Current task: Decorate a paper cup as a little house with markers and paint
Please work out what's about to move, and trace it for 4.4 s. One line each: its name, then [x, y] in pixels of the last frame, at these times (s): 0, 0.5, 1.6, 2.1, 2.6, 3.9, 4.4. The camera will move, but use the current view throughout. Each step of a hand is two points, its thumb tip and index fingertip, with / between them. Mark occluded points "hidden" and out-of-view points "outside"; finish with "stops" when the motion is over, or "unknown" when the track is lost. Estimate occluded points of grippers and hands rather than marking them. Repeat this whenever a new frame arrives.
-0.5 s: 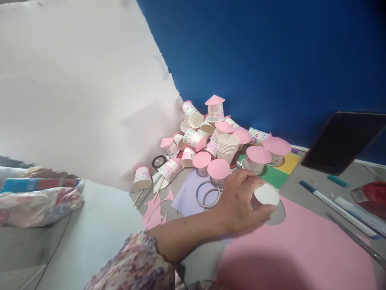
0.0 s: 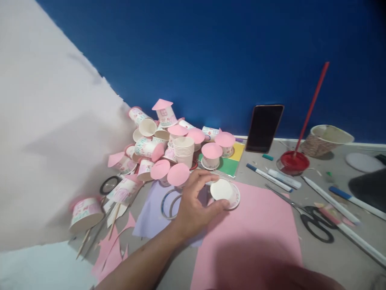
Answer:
decorated paper cup without roof: [223, 193] [234, 191] [235, 198] [244, 200] [236, 200] stops
left hand: [227, 200]/[219, 181] [233, 212]/[229, 179] [223, 193]/[223, 178] [240, 217]/[239, 184] [192, 229]/[199, 221] outside/[274, 240] outside/[289, 275]

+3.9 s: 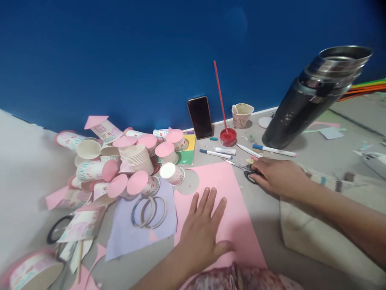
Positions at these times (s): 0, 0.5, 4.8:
left hand: [235, 250]/[226, 199] [245, 281]/[237, 217] [141, 234]/[147, 232]
right hand: [252, 173]/[255, 171] [250, 173]/[251, 170] [226, 206]/[231, 211]

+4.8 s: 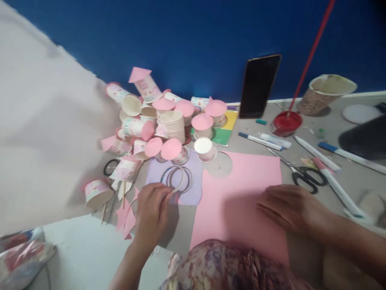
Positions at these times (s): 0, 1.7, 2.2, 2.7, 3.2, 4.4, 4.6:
metal bangle: [180, 180] [253, 174] [250, 170] [250, 167] stops
left hand: [171, 194]/[176, 194] [247, 187]/[253, 191] [249, 196]/[254, 201] [245, 188]/[254, 187] [246, 191]/[254, 187] [249, 194]/[256, 186] [248, 191]/[254, 184]
right hand: [262, 202]/[264, 207] [331, 212]/[305, 210] [260, 184]/[260, 189] [263, 180]/[259, 185] [262, 179]/[255, 182] [281, 162]/[274, 165] [304, 146]/[297, 150]

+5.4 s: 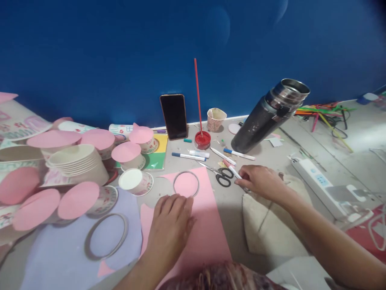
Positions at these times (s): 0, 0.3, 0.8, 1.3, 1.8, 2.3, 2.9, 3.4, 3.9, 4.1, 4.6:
white marker with pink cap: [235, 172] [232, 171] [225, 188] [238, 164] stops
white marker with blue end: [189, 156] [189, 156] [189, 156] [189, 156] [183, 156] [191, 169] [214, 185] [211, 227] [231, 191] [229, 175] [192, 160]
blue marker cap: [176, 154] [176, 154] [176, 154] [176, 154] [175, 155] [179, 166] [200, 182] [199, 228] [154, 234] [156, 199] [156, 199]
left hand: [188, 211]/[194, 201] [187, 212]/[194, 202] [189, 210]/[192, 202] [184, 210]/[192, 202] [184, 210]/[191, 203] [186, 208]/[192, 201] [188, 208]/[192, 200] [193, 233]/[192, 245] [152, 239]/[160, 226] [203, 236]/[197, 217] [209, 226]/[195, 205]
right hand: [239, 179]/[244, 181] [234, 180]/[239, 184] [227, 183]/[219, 187] [243, 170]/[245, 169] [187, 158]/[189, 158] [189, 171]/[190, 167] [214, 187]/[210, 186] unknown

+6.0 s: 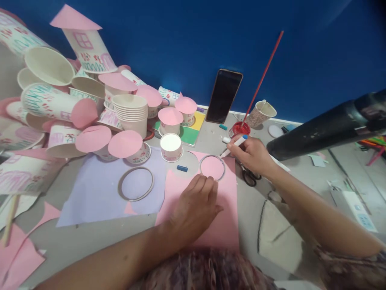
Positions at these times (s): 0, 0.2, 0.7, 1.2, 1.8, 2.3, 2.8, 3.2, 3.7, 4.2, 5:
white marker with blue end: [235, 144] [246, 160] [257, 188] [228, 208] [265, 192] [255, 173] [195, 170] [207, 137] [261, 174] [261, 176] [265, 167]
blue marker cap: [182, 168] [182, 168] [182, 168] [182, 168] [182, 168] [182, 168] [182, 168] [182, 168] [184, 169] [201, 178] [225, 165]
left hand: [222, 207]/[217, 188] [220, 205]/[215, 189] [205, 192]/[222, 169] [202, 183]/[214, 155] [202, 189]/[209, 192] [210, 200]/[207, 183] [215, 211]/[209, 185] [216, 213]/[210, 185] [182, 181]/[186, 173] [198, 184]/[201, 180] [213, 181]/[217, 172]
right hand: [227, 145]/[232, 153] [236, 159]/[238, 166] [245, 184]/[242, 185] [219, 205]/[217, 203] [252, 188]/[248, 186] [241, 169]/[239, 174] [193, 177]/[201, 177] [202, 141]/[208, 144] [251, 169]/[250, 175] [252, 171]/[246, 172] [256, 166]/[247, 165]

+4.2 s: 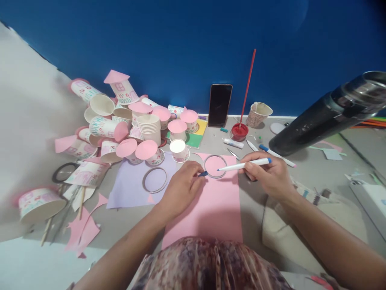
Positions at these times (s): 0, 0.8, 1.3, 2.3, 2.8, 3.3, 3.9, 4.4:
metal bangle: [215, 166] [215, 166] [209, 173] [157, 182] hidden hidden hidden hidden
pink paper sheet: [206, 203] [206, 203] [206, 203] [211, 209] [201, 187] [187, 162] [186, 164] [173, 151]
white marker with blue end: [245, 165] [250, 158] [245, 153] [245, 150] stops
blue marker cap: [203, 173] [222, 161] [231, 149] stops
black-handled scissors: [241, 164] [241, 164] [241, 164] [261, 145] [271, 153] [244, 150] [254, 156] [234, 168]
left hand: [200, 178]/[203, 175] [212, 174]/[215, 168] [201, 181]/[205, 185] [182, 208]/[184, 210] [168, 167]/[163, 160] [186, 130]/[173, 126] [234, 197]/[228, 183] [205, 168]/[215, 163]
right hand: [242, 163]/[239, 165] [245, 159]/[241, 160] [252, 159]/[251, 163] [256, 151]/[251, 155] [257, 152]/[252, 158] [236, 168]/[237, 156] [233, 175]/[239, 161] [241, 168]/[230, 185]

